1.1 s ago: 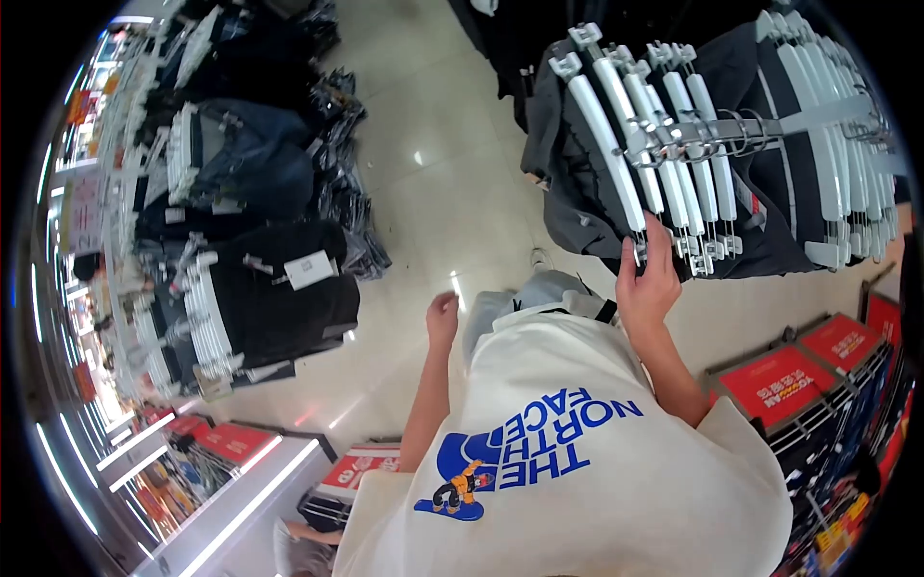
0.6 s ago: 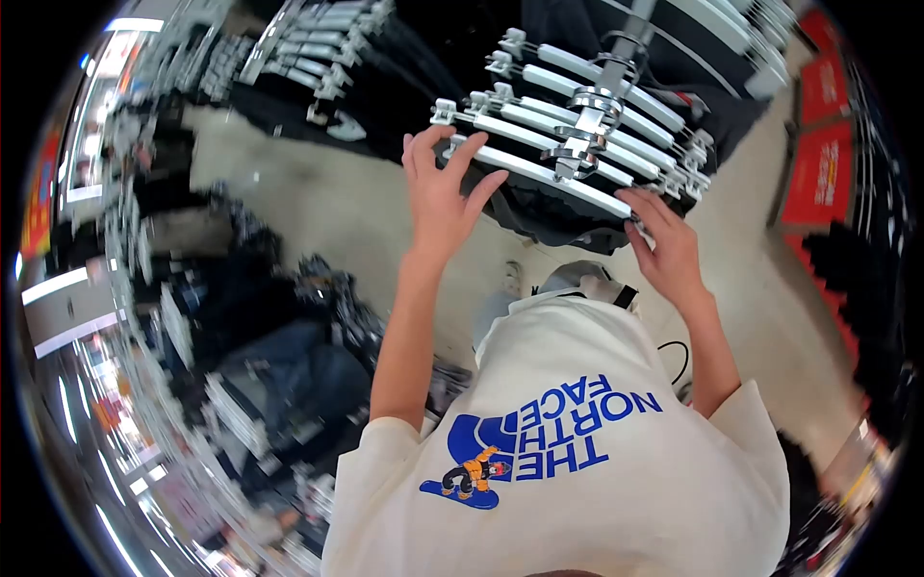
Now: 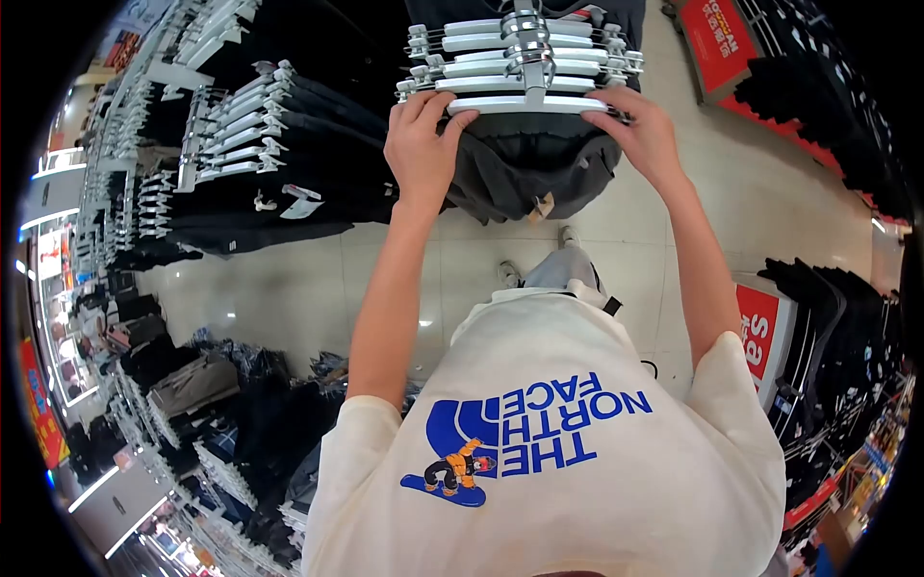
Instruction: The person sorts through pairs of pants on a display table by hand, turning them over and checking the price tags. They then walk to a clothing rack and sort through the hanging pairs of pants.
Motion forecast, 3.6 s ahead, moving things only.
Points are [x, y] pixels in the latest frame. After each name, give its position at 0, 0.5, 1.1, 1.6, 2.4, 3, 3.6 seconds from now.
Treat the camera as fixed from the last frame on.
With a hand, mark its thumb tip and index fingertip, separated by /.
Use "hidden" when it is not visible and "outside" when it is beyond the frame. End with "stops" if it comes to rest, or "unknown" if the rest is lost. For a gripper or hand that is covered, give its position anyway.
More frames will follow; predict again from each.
dark gray pants with tan tag on white hanger: [527, 141] [529, 133] [536, 165] [535, 157] [538, 154] [532, 162] [532, 162]
dark pants on white clip hanger: [520, 84] [520, 84] [520, 84] [526, 89] [535, 99] [532, 109] [532, 109]
dark pants on white clip hanger: [523, 68] [523, 68] [523, 68] [523, 68] [530, 71] [529, 89] [530, 93]
dark pants on white clip hanger: [524, 58] [524, 58] [524, 58] [524, 58] [524, 58] [528, 60] [529, 78]
left hand: [471, 115]/[452, 99] [472, 110]/[453, 94] [471, 138]/[458, 130] [471, 118]/[478, 90] [467, 104]/[477, 67] [470, 84]/[475, 80] [468, 85]/[471, 41]
right hand: [589, 115]/[591, 98] [590, 110]/[592, 99] [595, 160]/[594, 145] [586, 108]/[586, 87] [590, 100]/[584, 70] [589, 103]/[581, 67] [580, 94]/[582, 64]

